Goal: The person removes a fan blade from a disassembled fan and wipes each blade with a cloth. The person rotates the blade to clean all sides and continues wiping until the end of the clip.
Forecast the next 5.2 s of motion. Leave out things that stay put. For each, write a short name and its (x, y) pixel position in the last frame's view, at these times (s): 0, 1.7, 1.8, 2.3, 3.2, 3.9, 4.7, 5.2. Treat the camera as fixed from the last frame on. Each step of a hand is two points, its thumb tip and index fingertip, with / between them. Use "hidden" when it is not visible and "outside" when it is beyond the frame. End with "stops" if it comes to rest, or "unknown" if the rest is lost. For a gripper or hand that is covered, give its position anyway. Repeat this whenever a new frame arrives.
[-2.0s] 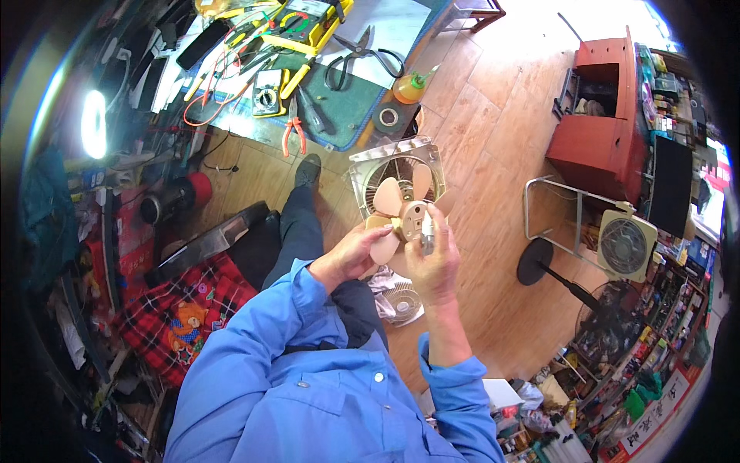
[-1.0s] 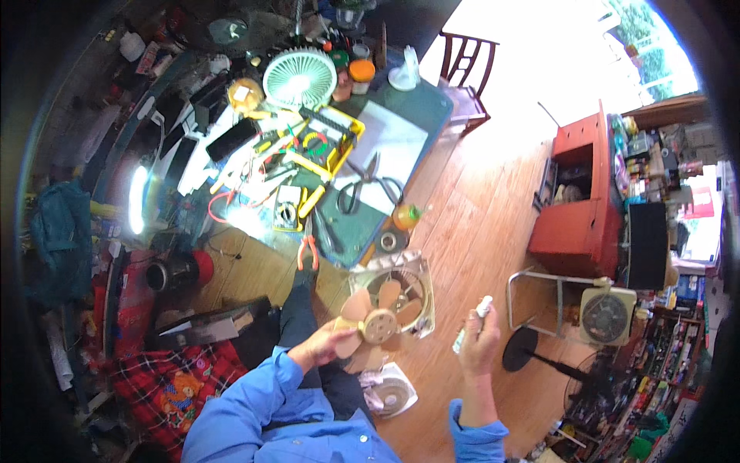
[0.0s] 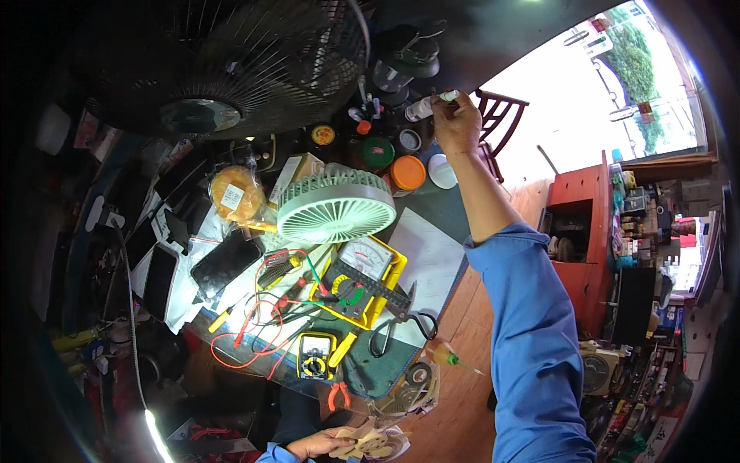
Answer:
beige six-blade fan propeller: (372, 443) (339, 432) (333, 428) (365, 423) (387, 441) (377, 436) (378, 429) (373, 439)
white and pink cloth: hidden (367, 435) (363, 432) (369, 447) outside outside outside outside
left hand: (349, 442)/(358, 432) (343, 420)/(338, 408) (340, 415)/(335, 403) (357, 407)/(359, 413) (372, 425)/(380, 432) (368, 437)/(375, 433) (365, 435)/(374, 425) (359, 445)/(370, 433)
right hand: (432, 99)/(440, 101) (359, 437)/(362, 437) (357, 422)/(365, 420) (371, 436)/(370, 436) outside outside (338, 455)/(345, 453) (373, 457)/(380, 455)

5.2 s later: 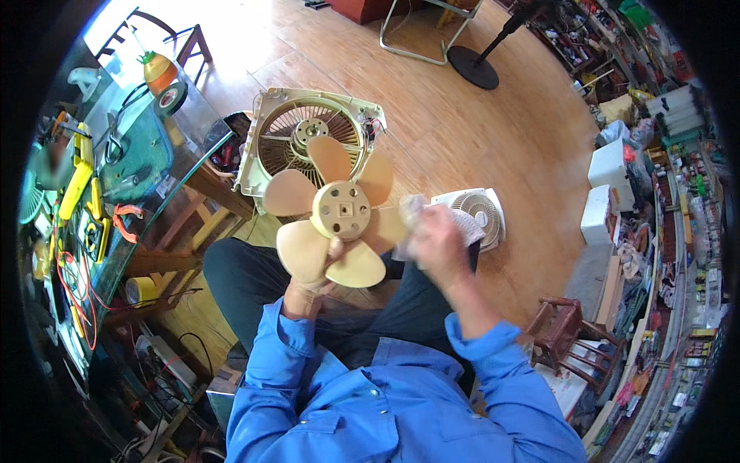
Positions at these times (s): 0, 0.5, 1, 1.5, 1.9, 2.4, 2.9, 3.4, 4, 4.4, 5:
beige six-blade fan propeller: (342, 211) (335, 216) (339, 211) (344, 212) (332, 203) (337, 205) (350, 211) (348, 210) (329, 199) (330, 199) (346, 197)
white and pink cloth: (435, 226) (437, 226) (421, 221) (427, 216) (435, 241) (430, 243) (426, 239) (434, 235) (429, 224) (418, 240) (424, 230)
left hand: (336, 241)/(340, 215) (322, 247)/(332, 222) (332, 237)/(341, 215) (333, 240)/(346, 219) (319, 229)/(334, 210) (327, 228)/(343, 213) (352, 236)/(356, 216) (354, 235)/(360, 212) (342, 221)/(343, 200) (337, 220)/(350, 213) (360, 233)/(360, 214)
right hand: (415, 229)/(416, 215) (416, 215)/(417, 205) (382, 244)/(386, 216) (415, 235)/(417, 207) (415, 275)/(409, 255) (376, 279)/(368, 266) (384, 266)/(385, 242) (382, 244)/(388, 233) (395, 236)/(401, 211) (374, 266)/(367, 248) (377, 245)/(375, 217)

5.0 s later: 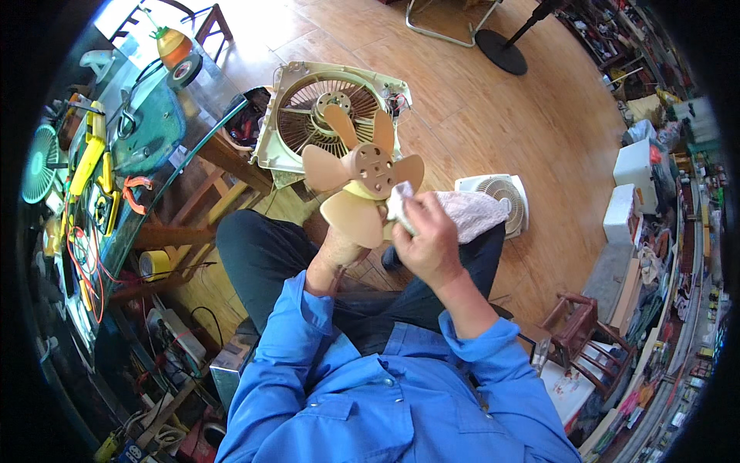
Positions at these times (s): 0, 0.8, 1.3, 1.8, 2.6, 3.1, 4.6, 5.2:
beige six-blade fan propeller: (369, 171) (374, 179) (358, 168) (356, 170) (361, 171) (369, 175) (363, 191) (373, 190)
white and pink cloth: (449, 211) (452, 209) (443, 226) (451, 204) (454, 213) (430, 189) (438, 178) (439, 161)
left hand: (381, 209)/(382, 190) (344, 224)/(363, 184) (341, 195)/(352, 177) (362, 200)/(367, 177) (362, 201)/(368, 182) (372, 205)/(375, 183) (384, 220)/(376, 197) (398, 221)/(392, 196)
right hand: (399, 223)/(398, 194) (411, 218)/(407, 194) (390, 263)/(384, 251) (398, 214)/(396, 187) (402, 239)/(397, 217) (418, 209)/(408, 181) (448, 151)/(447, 156) (440, 142)/(446, 138)

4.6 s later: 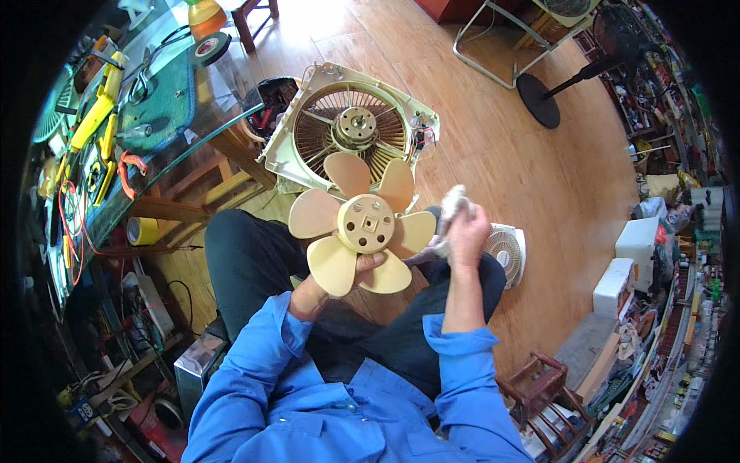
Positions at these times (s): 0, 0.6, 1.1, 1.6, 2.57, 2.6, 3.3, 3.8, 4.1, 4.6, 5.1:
beige six-blade fan propeller: (367, 223) (377, 226) (380, 228) (374, 228) (361, 209) (362, 208) (341, 198) (315, 184) (316, 183) (310, 178) (336, 197)
white and pink cloth: (446, 226) (453, 217) (401, 203) (388, 217) (422, 247) (416, 243) (399, 287) (357, 279) (361, 252) (372, 267) (369, 257)
left hand: (380, 260)/(379, 233) (394, 265)/(394, 236) (398, 264)/(400, 240) (390, 270)/(395, 247) (380, 244)/(380, 214) (380, 242)/(381, 213) (358, 235)/(355, 201) (337, 210)/(336, 186) (339, 211)/(341, 187) (332, 208)/(329, 183) (351, 235)/(348, 202)
right hand: (463, 201)/(462, 206) (459, 198)/(467, 194) (402, 200)/(414, 190) (380, 224)/(388, 210) (423, 231)/(432, 222) (419, 230)/(429, 221) (430, 249)/(430, 249) (363, 273)/(372, 272) (373, 218)/(381, 223) (398, 241)/(406, 243) (365, 229)/(374, 230)

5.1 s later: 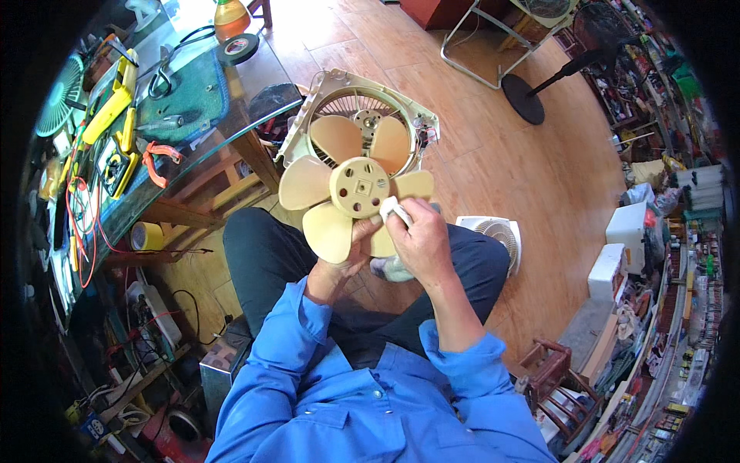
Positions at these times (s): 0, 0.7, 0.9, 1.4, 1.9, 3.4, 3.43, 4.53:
white and pink cloth: (393, 241) (393, 249) (395, 264) (392, 230) (391, 225) (424, 208) (419, 211) (398, 252)
left hand: (376, 222)/(370, 192) (375, 219)/(369, 190) (372, 220)/(362, 189) (375, 209)/(373, 188) (380, 202)/(381, 190) (359, 196)/(370, 187) (357, 195)/(368, 187) (339, 186)/(355, 181)
right hand: (389, 215)/(396, 216) (385, 212)/(390, 217) (399, 217)/(398, 230) (394, 214)/(400, 203) (391, 208)/(401, 199) (411, 191)/(437, 187) (405, 197)/(427, 195) (399, 241)/(412, 232)

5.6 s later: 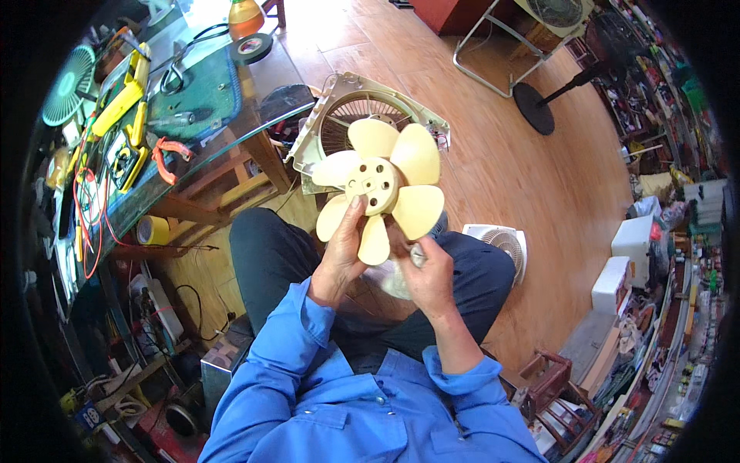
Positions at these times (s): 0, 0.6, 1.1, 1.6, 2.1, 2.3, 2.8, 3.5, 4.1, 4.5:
beige six-blade fan propeller: (373, 185) (384, 188) (368, 185) (375, 190) (373, 192) (365, 187) (357, 181) (343, 183) (385, 177) (406, 187)
white and pink cloth: (395, 273) (392, 244) (411, 267) (395, 246) (392, 267) (390, 272) (391, 255) (384, 248) (414, 255) (450, 252)
left hand: (355, 197)/(376, 188) (379, 203)/(389, 203) (369, 201)/(376, 190) (372, 205)/(383, 197) (375, 207)/(378, 199) (361, 199)/(366, 190) (355, 194)/(358, 182) (336, 187)/(351, 179) (403, 222)/(393, 203) (380, 241)/(391, 196)
right hand: (400, 244)/(410, 237) (389, 230)/(399, 216) (433, 231)/(435, 224) (394, 218)/(396, 213) (405, 226)/(400, 236) (407, 243)/(403, 252) (404, 220)/(400, 223) (385, 228)/(388, 223) (434, 220)/(435, 214) (465, 218)/(466, 207)

